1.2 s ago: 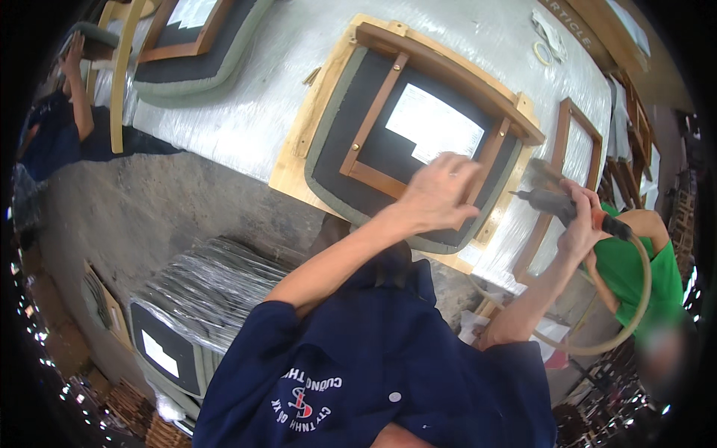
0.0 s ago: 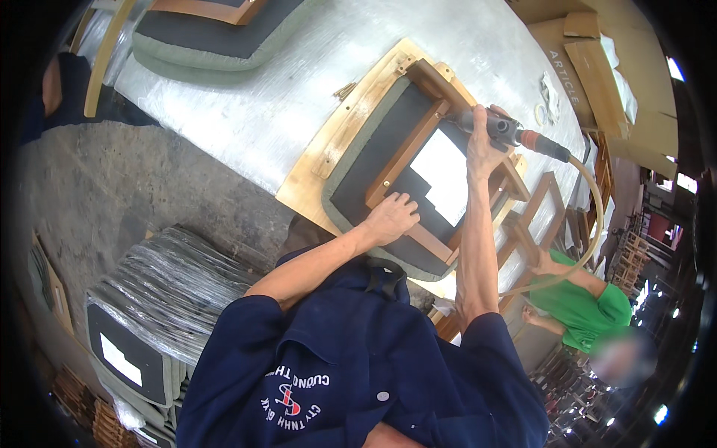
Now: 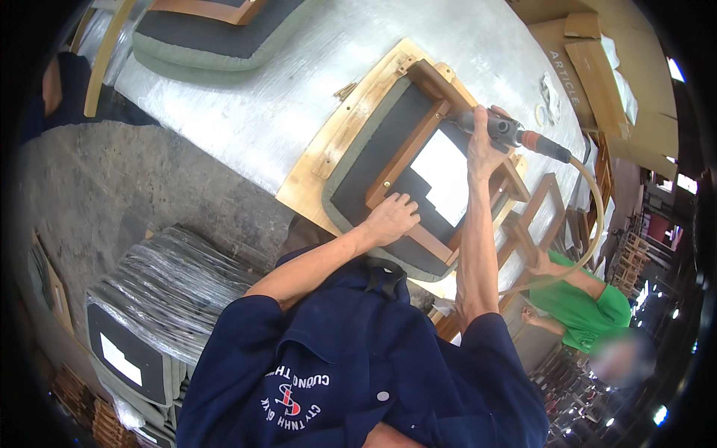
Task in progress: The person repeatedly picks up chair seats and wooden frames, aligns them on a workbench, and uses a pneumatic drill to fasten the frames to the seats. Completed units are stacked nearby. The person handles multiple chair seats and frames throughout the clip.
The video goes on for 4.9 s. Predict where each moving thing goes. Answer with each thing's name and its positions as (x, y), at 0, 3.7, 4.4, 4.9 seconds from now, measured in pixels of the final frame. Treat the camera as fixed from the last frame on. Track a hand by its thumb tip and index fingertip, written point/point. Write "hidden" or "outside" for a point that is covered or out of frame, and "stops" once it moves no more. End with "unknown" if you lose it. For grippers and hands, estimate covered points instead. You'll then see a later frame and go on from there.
pneumatic drill with hose: (501, 130) (460, 230) (445, 215) (438, 196)
right hand: (479, 105)/(493, 105) (449, 207)/(464, 203) (426, 187)/(443, 186) (401, 173)/(418, 170)

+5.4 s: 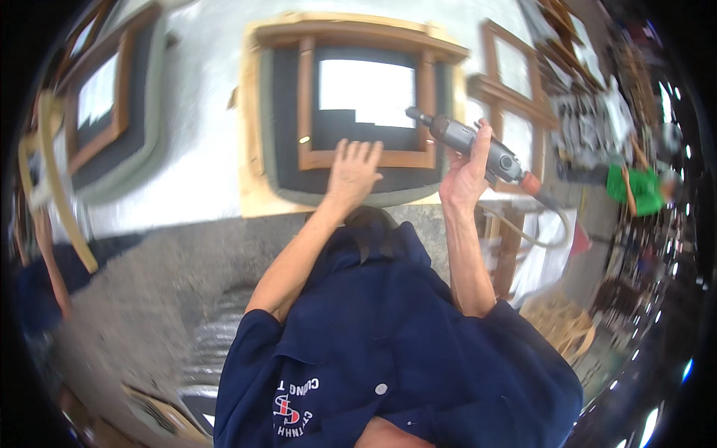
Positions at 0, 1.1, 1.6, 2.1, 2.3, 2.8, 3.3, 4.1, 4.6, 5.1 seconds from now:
pneumatic drill with hose: (479, 148) (476, 171) stops
green chair seat with wooden frame: (356, 112) (281, 56) (169, 90) (90, 103) (101, 121) (103, 119) (118, 104) stops
green chair seat: hidden hidden hidden hidden hidden hidden hidden (435, 407) (428, 408) (428, 385)
left hand: (380, 175)/(378, 144) (229, 157)/(249, 137) (98, 198)/(121, 174) (37, 235)/(33, 209) (91, 201)/(101, 195) (129, 175)/(138, 176) (140, 160)/(150, 163) (409, 211)/(399, 197) (428, 221)/(418, 203) (428, 257)/(426, 242)
right hand: (482, 135)/(478, 129) (420, 88)/(385, 82) (327, 28)/(329, 33) unknown

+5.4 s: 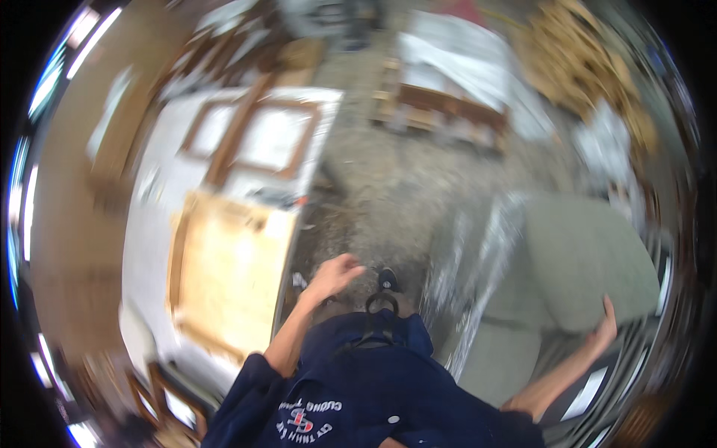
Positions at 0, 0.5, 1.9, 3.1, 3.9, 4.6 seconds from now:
green chair seat: (588, 263) (381, 102) (242, 280) (251, 288) (226, 295) (226, 295)
brown wooden frame: (269, 137) (269, 137) (269, 137) (285, 133) (191, 274) (217, 282)
left hand: (361, 269)/(355, 261) (254, 265)/(285, 254) (259, 356)/(284, 353) (259, 358)/(272, 373) (204, 303)/(203, 302) (222, 322)/(221, 318)
right hand: (603, 297)/(601, 296) (416, 126)/(401, 72) (252, 242)/(259, 217) (323, 127)/(329, 127) (229, 271)/(240, 269) (201, 227)/(213, 223)

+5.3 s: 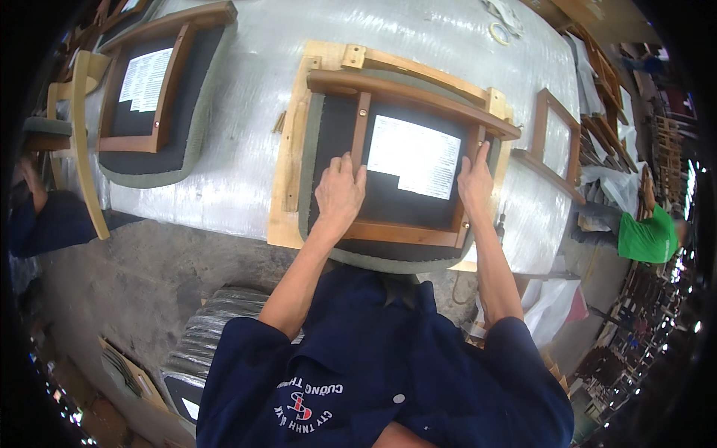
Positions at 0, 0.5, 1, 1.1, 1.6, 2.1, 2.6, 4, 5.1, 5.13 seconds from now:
pneumatic drill with hose: (500, 231) (500, 231) (500, 231) (500, 231) (528, 235) (535, 207) (537, 150) (428, 69) (415, 189) (414, 190)
left hand: (362, 168)/(346, 154) (364, 142)/(349, 141) (335, 244)/(337, 266) (333, 236)/(338, 257) (332, 233)/(334, 255) (368, 244)/(369, 257) (392, 245)/(391, 256) (401, 248)/(396, 256) stops
right hand: (465, 159)/(487, 141) (463, 155)/(486, 140) (456, 267)/(434, 271) (476, 271)/(451, 268) (550, 262)/(548, 259) (517, 191)/(528, 186) (511, 128)/(523, 121) (378, 69)/(392, 60) (369, 184)/(379, 168) (369, 183)/(378, 168)

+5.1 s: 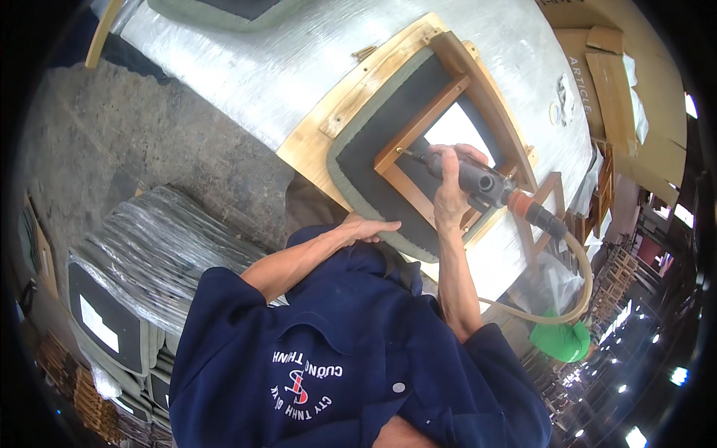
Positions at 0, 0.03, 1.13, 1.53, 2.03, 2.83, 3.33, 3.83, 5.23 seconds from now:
pneumatic drill with hose: (476, 179) (474, 180) (457, 160) (453, 157) (446, 152) (559, 212) (551, 207) (559, 192) (511, 266)
green chair seat: (417, 151) (416, 152) (418, 152) (418, 151) (414, 152) (433, 153) (432, 153) (433, 155) (429, 160)
left hand: (401, 223)/(386, 225) (401, 222)/(386, 225) (398, 222)/(387, 226) (397, 222)/(387, 225) (397, 222)/(388, 222) (387, 220)/(376, 228) (385, 220)/(376, 226) (385, 216)/(383, 226) (382, 213)/(371, 221)
right hand: (446, 151)/(460, 144) (445, 151)/(458, 144) (418, 135)/(425, 134) (412, 134)/(417, 133) (408, 130)/(419, 119) (553, 184)/(556, 186) (542, 183)/(546, 185) (542, 169)/(546, 172) (501, 240)/(508, 242)

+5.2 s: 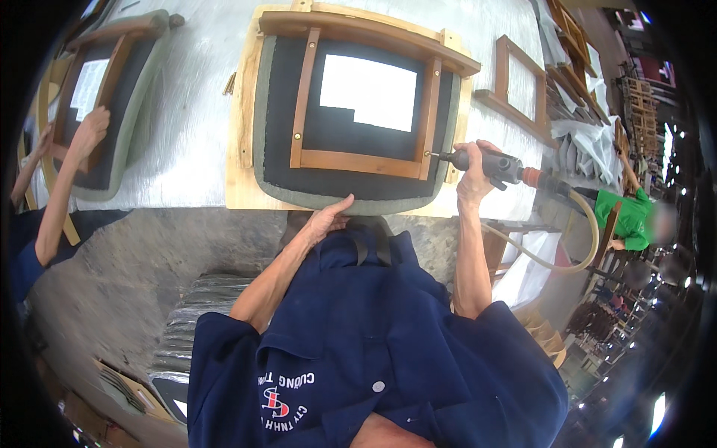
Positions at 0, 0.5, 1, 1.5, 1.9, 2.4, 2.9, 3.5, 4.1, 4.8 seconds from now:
pneumatic drill with hose: (493, 166) (483, 164) (517, 196) (470, 176) (470, 196) stops
green chair seat: (356, 121) (356, 122) (355, 121) (363, 124) (373, 152) (52, 200) (36, 135) (184, 299) stops
brown wooden frame: (366, 99) (366, 99) (366, 99) (368, 103) (401, 117) (53, 104) (63, 91) hidden hidden (116, 268)
green chair seat: hidden hidden hidden hidden hidden hidden hidden (326, 447) (323, 443) outside
left hand: (349, 195)/(354, 206) (352, 198)/(356, 209) (368, 243)/(363, 225) (364, 186)/(364, 149) (386, 169)/(381, 145) (83, 142)/(69, 108) (109, 127)/(98, 114) (155, 121)/(140, 96) (299, 155)/(301, 122) (393, 317)/(398, 298)
right hand: (471, 145)/(482, 141) (455, 143)/(456, 144) (509, 169)/(517, 163) (485, 178)/(463, 171) (493, 163)/(480, 163) (292, 47)/(283, 40) (210, 164)/(214, 148) (358, 390)/(353, 391) (309, 422)/(304, 414) outside

